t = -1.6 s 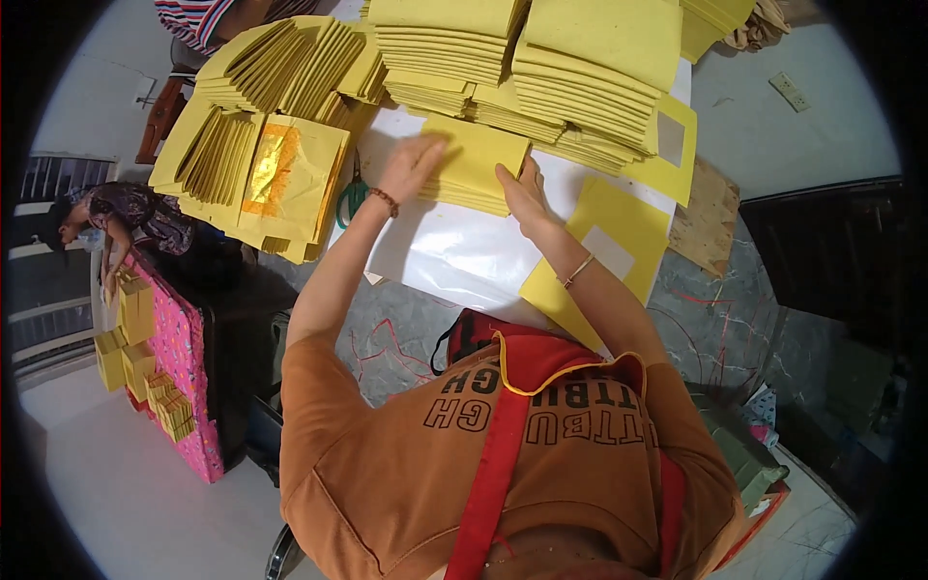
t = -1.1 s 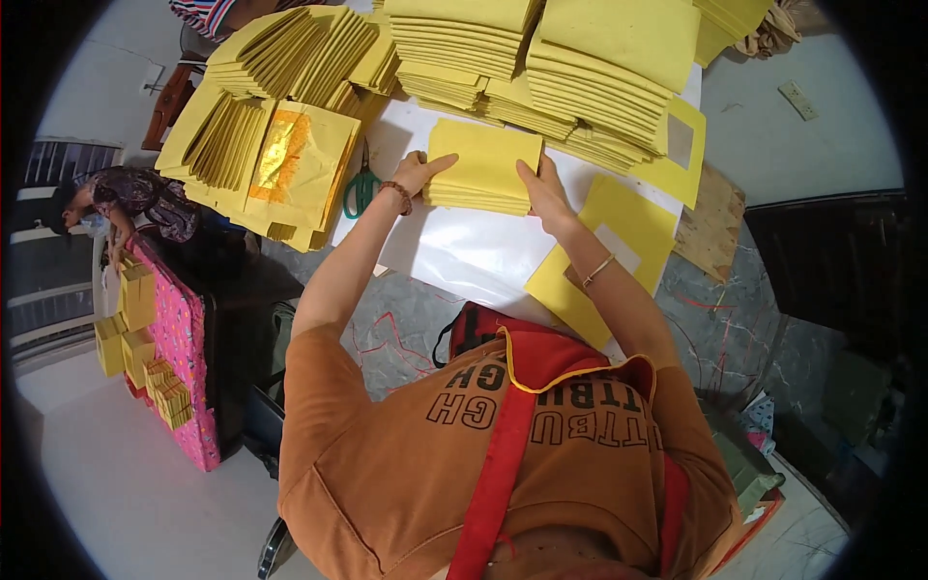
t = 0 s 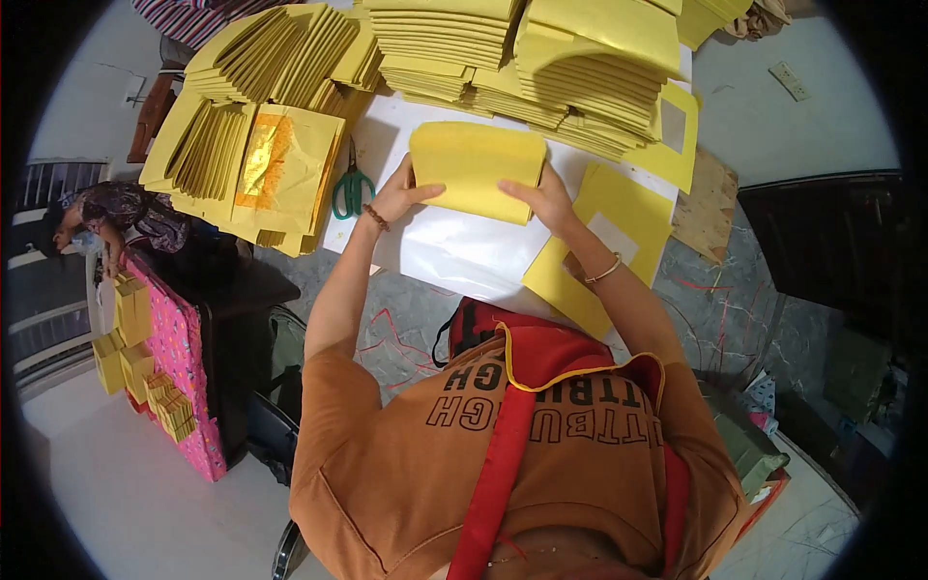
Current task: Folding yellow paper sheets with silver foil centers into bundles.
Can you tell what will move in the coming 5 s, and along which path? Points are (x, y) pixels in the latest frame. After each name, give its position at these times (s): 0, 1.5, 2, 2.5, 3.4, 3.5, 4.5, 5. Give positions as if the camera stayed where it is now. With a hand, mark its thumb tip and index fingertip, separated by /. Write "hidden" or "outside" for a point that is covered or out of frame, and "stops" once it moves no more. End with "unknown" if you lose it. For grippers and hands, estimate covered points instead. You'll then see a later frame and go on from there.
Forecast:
small stack of folded yellow paper bundles: (477, 170) (460, 153) (461, 153) (479, 155) stops
folded yellow paper bundle: (597, 39) (597, 39) (630, 71) (615, 15) (610, 24) (608, 21) (601, 26) (611, 29)
left hand: (444, 188)/(438, 158) (433, 156)/(421, 135) (426, 143)/(417, 130) (490, 132)/(504, 109) (572, 65)/(585, 30) (579, 69)/(589, 32) (591, 74)/(593, 32) (577, 62)/(585, 31)
right hand: (501, 186)/(511, 158) (476, 164)/(513, 145) (569, 127)/(558, 100) (582, 74)/(578, 40) (627, 52)/(625, 36) (627, 51)/(625, 35) (627, 48)/(627, 38) (697, 104)/(687, 88)

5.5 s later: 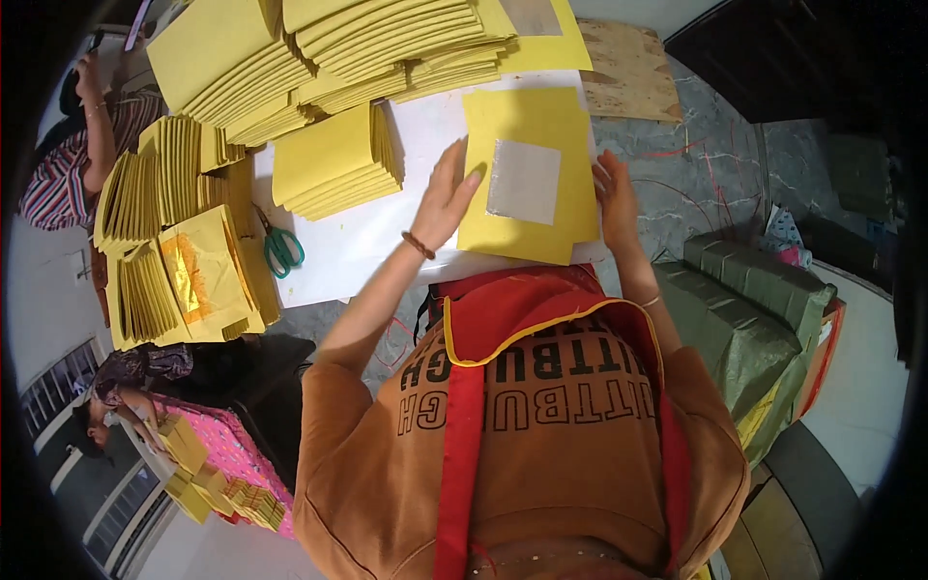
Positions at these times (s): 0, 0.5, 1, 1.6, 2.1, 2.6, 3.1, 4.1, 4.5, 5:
thin batch of yellow sheets with silver foil: hidden hidden hidden hidden hidden hidden (533, 181) (534, 168) (544, 162) (533, 162)
left hand: (475, 178)/(457, 145) (468, 200)/(451, 177) (484, 207)/(478, 190) (473, 190)/(457, 174) (526, 207)/(527, 185) (544, 241)/(547, 209) (514, 189)/(517, 196) (510, 177)/(521, 188) (519, 164)/(519, 164) (536, 151)/(533, 148)
right hand: (623, 164)/(603, 152) (616, 171)/(585, 162) (611, 163)/(581, 155) (601, 164)/(576, 157) (606, 181)/(590, 171) (598, 183)/(585, 170) (589, 184)/(581, 166) (590, 185)/(590, 160) (554, 202)/(558, 168) (532, 199)/(543, 151)

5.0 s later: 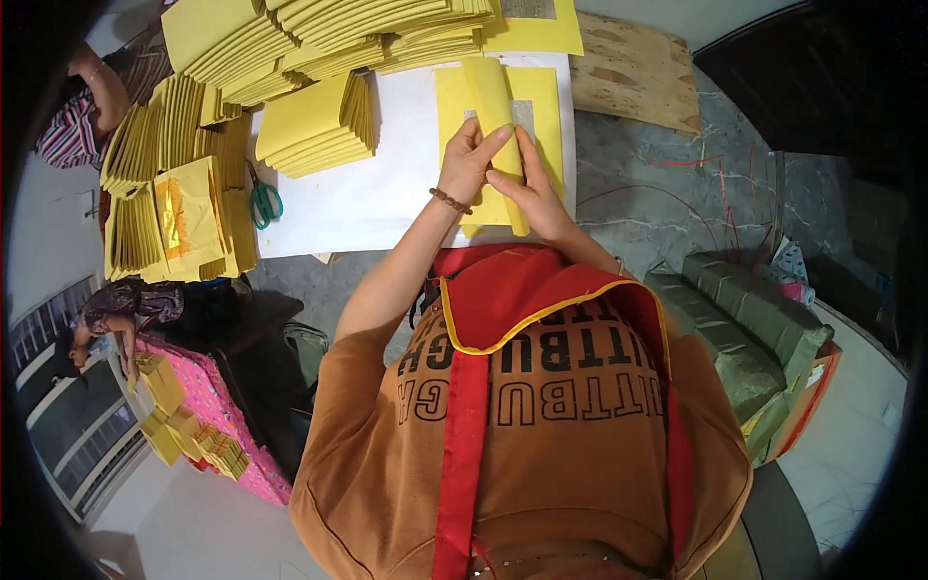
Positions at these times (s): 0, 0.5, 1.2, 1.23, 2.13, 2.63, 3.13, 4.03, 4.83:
thin batch of yellow sheets with silver foil: (500, 138) (514, 138) stops
left hand: (503, 127)/(503, 124) (511, 142)/(508, 119) (515, 140)/(508, 113) stops
right hand: (492, 172)/(516, 129) (503, 169)/(522, 129) stops

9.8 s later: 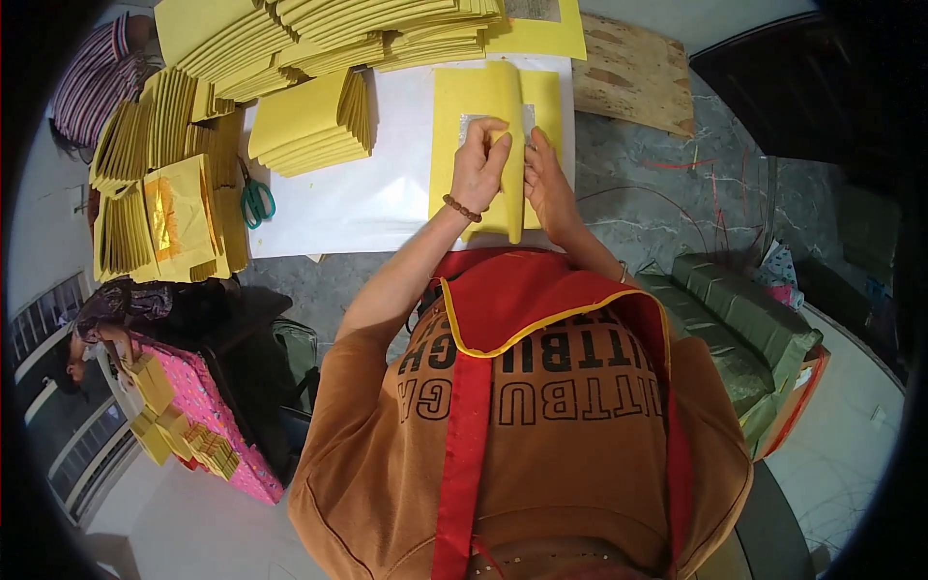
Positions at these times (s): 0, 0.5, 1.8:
thin batch of yellow sheets with silver foil: (508, 148) (511, 140) (503, 189)
left hand: (507, 139)/(502, 131) (443, 111)/(414, 92) (464, 210)/(472, 194)
right hand: (542, 148)/(529, 130) (550, 152)/(545, 133) (560, 206)/(554, 181)

